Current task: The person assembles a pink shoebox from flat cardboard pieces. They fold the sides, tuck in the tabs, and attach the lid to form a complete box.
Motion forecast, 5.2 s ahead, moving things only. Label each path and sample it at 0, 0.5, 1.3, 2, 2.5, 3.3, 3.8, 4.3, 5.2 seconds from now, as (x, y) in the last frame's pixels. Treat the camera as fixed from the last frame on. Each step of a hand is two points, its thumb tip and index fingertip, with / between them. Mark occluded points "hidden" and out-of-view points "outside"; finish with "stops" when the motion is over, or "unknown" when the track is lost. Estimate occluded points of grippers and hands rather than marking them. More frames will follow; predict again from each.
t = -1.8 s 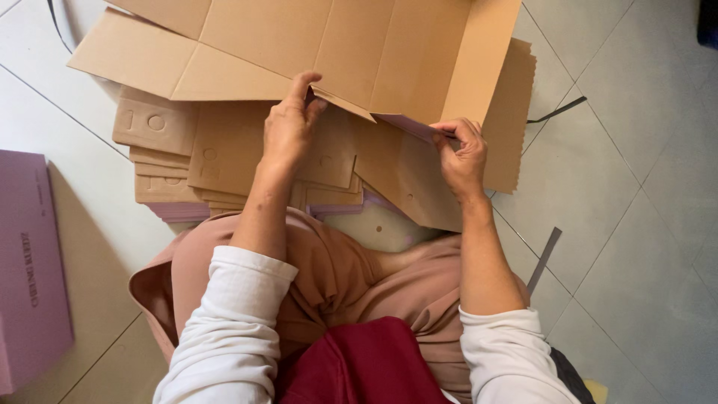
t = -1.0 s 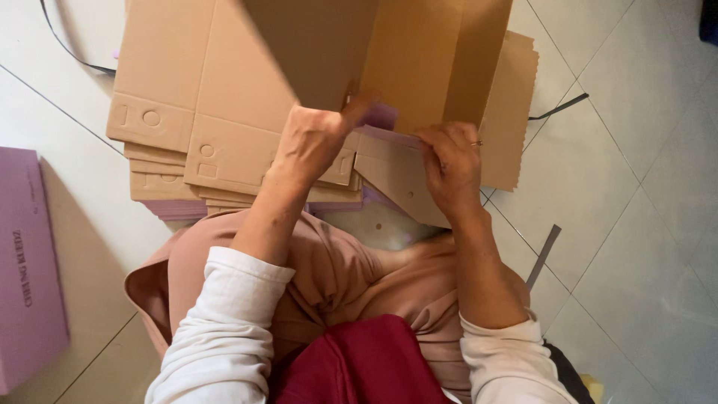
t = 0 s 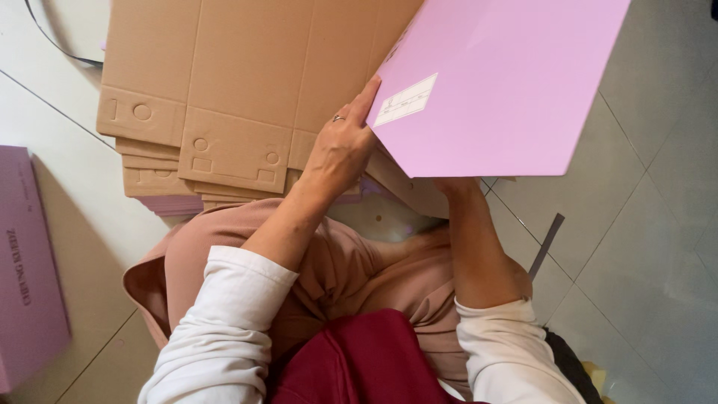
pink cardboard shoebox: (460, 84) (445, 75) (439, 72) (434, 74) (445, 81) (437, 68) (453, 71) (420, 70) (419, 67)
left hand: (365, 130)/(378, 109) (359, 122)/(364, 102) (351, 135)/(359, 112) (370, 141)/(366, 129) (355, 137)/(357, 121) (366, 131)/(362, 123) (379, 128)/(363, 101) (368, 96)/(358, 71) (379, 96)/(354, 61)
right hand: (403, 126)/(403, 113) (401, 125)/(400, 110) (391, 118)/(384, 128) (387, 119)/(381, 128) (395, 125)/(398, 107) (419, 109)/(416, 121) (400, 130)/(392, 123) (372, 145)/(373, 145) (391, 141)/(401, 133)

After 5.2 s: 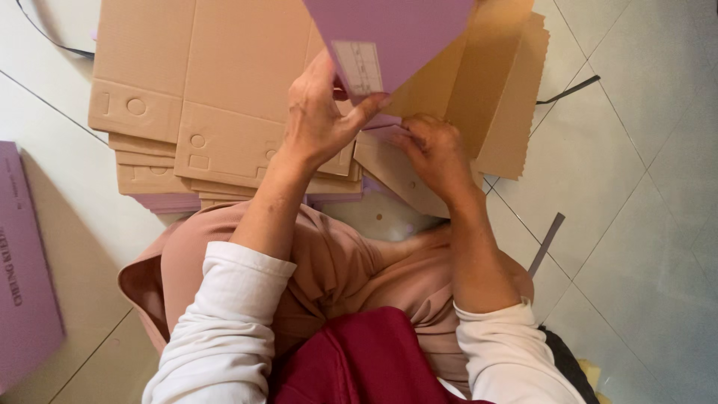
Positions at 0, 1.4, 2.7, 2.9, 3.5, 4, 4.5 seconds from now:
pink cardboard shoebox: (421, 62) (429, 54) (439, 70) (421, 68) (408, 67) (407, 65) (415, 64)
left hand: (379, 90)/(355, 54) (375, 109)/(377, 106) (395, 118)/(389, 116) (392, 117)/(386, 118) (396, 124)/(391, 124) (395, 123)/(391, 117) (394, 131)/(392, 121)
right hand: (390, 136)/(401, 128) (445, 128)/(416, 148) (398, 143)/(404, 154) (397, 142)/(403, 153) (400, 132)/(394, 140) (401, 132)/(402, 142) (405, 127)/(405, 135)

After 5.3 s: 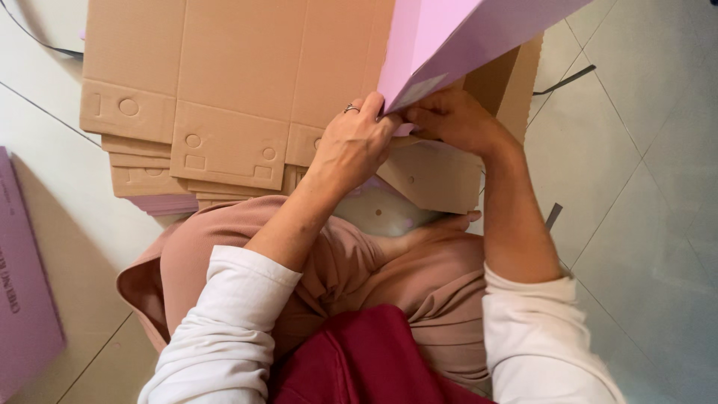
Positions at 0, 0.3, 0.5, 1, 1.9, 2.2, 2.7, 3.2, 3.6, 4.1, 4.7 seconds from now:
pink cardboard shoebox: (466, 56) (461, 57) (461, 62) (468, 65) (490, 82) (485, 77) (485, 80) (482, 76) (482, 79) stops
left hand: (384, 138)/(395, 121) (383, 134)/(389, 124) (380, 135)/(381, 130) (379, 130)/(379, 128) (375, 133)/(379, 132) (378, 132)/(381, 131) (381, 138)/(384, 137) (372, 149)/(377, 149) (375, 148)/(379, 150) (376, 143)/(375, 146) (370, 138)/(375, 137)
right hand: (411, 114)/(401, 108) (400, 122)/(389, 113) (401, 132)/(404, 127) (397, 126)/(385, 116) (396, 135)/(385, 129) (405, 129)/(398, 119) (389, 152)/(401, 135) (384, 158)/(397, 149) (384, 157)/(394, 156) (389, 150)/(399, 148) (393, 149)/(397, 144)

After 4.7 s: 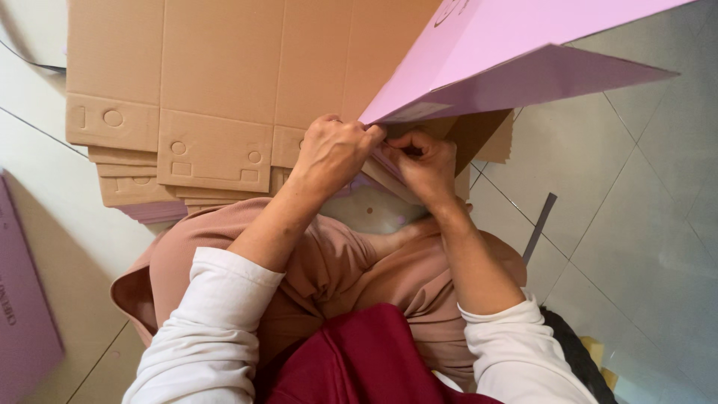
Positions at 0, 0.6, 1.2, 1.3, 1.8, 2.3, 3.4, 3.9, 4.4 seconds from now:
pink cardboard shoebox: (471, 76) (463, 71) (463, 74) (451, 67) (437, 76) (382, 72) (293, 79) (291, 61) (300, 55)
left hand: (365, 138)/(370, 137) (363, 134)/(364, 135) (378, 134)/(360, 143) (375, 127)/(356, 136) (363, 111)/(323, 58) (308, 76)/(310, 56) (183, 52)/(80, 25) (386, 187)/(367, 150) (350, 160)/(363, 149)
right hand: (389, 147)/(392, 142) (379, 138)/(385, 121) (365, 144)/(366, 129) (358, 137)/(362, 129) (348, 133)/(353, 118) (387, 130)/(398, 89) (400, 136)/(414, 136) (386, 142)/(389, 146) (386, 149)/(373, 135)

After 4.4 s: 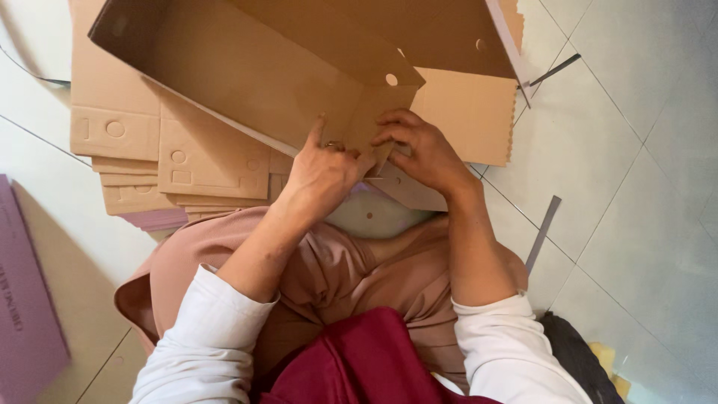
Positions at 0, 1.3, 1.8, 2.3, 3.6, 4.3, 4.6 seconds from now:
pink cardboard shoebox: (303, 62) (371, 48) (420, 62) (444, 74) (480, 85) (478, 87) (476, 73)
left hand: (354, 164)/(366, 154) (353, 149)/(327, 158) (345, 144)/(328, 160) (351, 144)/(333, 157) (361, 135)/(372, 114) (352, 139)/(360, 128) (354, 140)/(375, 124)
right hand: (389, 153)/(376, 140) (400, 146)/(408, 136) (388, 140)/(391, 134) (385, 155)/(389, 145) (380, 142)/(382, 139) (388, 152)/(388, 147) (387, 142)/(397, 137)

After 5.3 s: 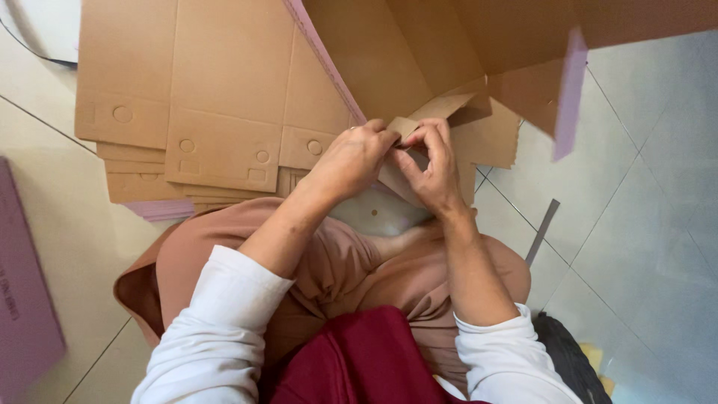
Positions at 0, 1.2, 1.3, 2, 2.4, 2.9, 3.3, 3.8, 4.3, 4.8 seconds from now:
pink cardboard shoebox: (432, 50) (422, 63) (422, 64) (422, 65) (417, 64) (421, 66) (422, 66) (421, 68) (422, 65) (425, 59)
left hand: (385, 150)/(393, 142) (375, 132)/(371, 133) (374, 129)/(370, 131) (380, 126)/(373, 129) (375, 115)/(370, 121) (376, 117)/(375, 118) (373, 117)/(376, 116) (369, 118)/(373, 117) (368, 122)/(381, 111) (370, 146)/(385, 111)
right hand: (399, 152)/(408, 142) (396, 143)/(390, 140) (394, 144)/(389, 139) (390, 139)/(383, 140) (383, 136)/(379, 138) (378, 135)/(377, 134) (376, 132)/(376, 134) (376, 133)/(376, 133) (373, 128)/(374, 127) (383, 130)/(402, 142)

